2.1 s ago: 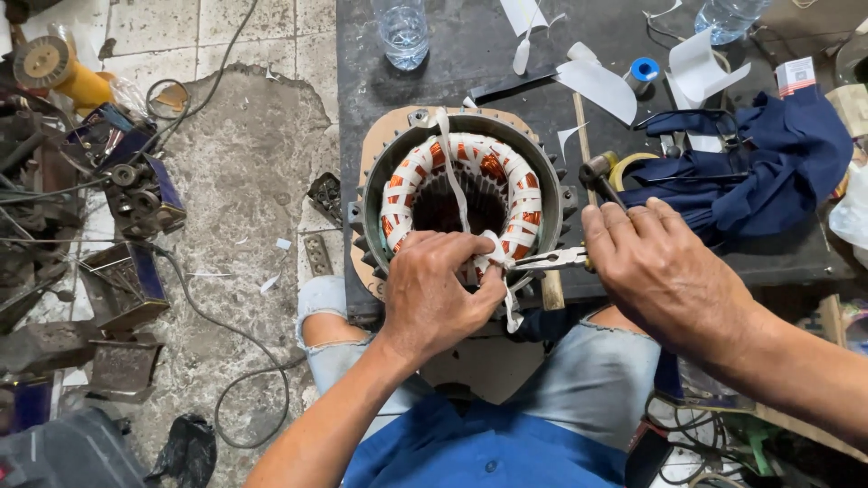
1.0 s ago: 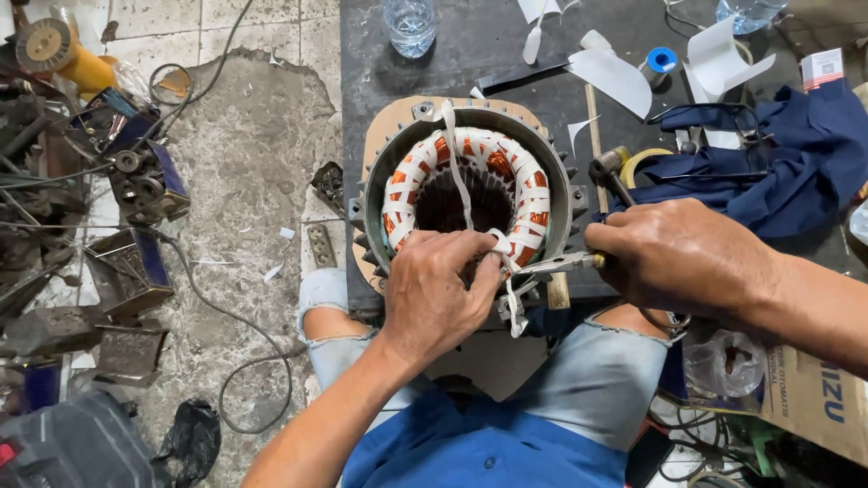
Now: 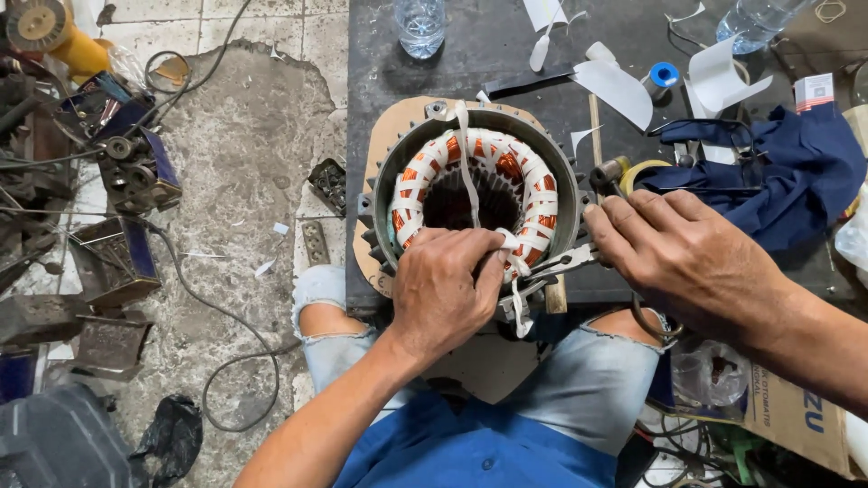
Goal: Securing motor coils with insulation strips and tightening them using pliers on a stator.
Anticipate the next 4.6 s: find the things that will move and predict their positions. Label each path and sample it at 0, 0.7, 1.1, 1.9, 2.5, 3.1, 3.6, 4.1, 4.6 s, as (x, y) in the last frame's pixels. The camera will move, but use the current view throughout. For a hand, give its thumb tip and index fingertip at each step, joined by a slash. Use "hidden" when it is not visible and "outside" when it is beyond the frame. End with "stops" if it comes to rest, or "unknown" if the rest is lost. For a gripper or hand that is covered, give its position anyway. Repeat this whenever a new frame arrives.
right hand: (614, 237)/(595, 211) (631, 255)/(622, 255) (612, 260)/(615, 258) (592, 290)/(622, 283) (611, 283)/(636, 282) (595, 289)/(617, 301) (605, 283)/(613, 288) (596, 286)/(626, 292) (602, 280)/(611, 290)

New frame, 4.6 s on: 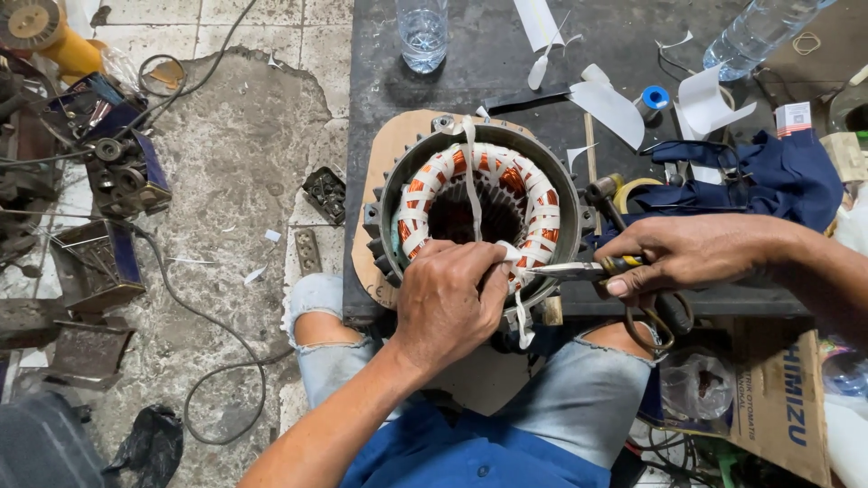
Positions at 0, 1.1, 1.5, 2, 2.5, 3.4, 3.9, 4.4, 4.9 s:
left hand: (505, 263)/(504, 263) (513, 286)/(509, 225) (512, 285)/(507, 210) (512, 286)/(507, 213) (499, 262)/(503, 217) (496, 270)/(506, 237) (505, 280)/(509, 237) stops
right hand: (603, 292)/(611, 302) (601, 299)/(614, 302) (599, 298)/(618, 301) (593, 296)/(627, 299) (602, 300)/(614, 294) (587, 311)/(610, 306) (599, 302)/(615, 295) (597, 300)/(609, 296) (588, 301)/(615, 308)

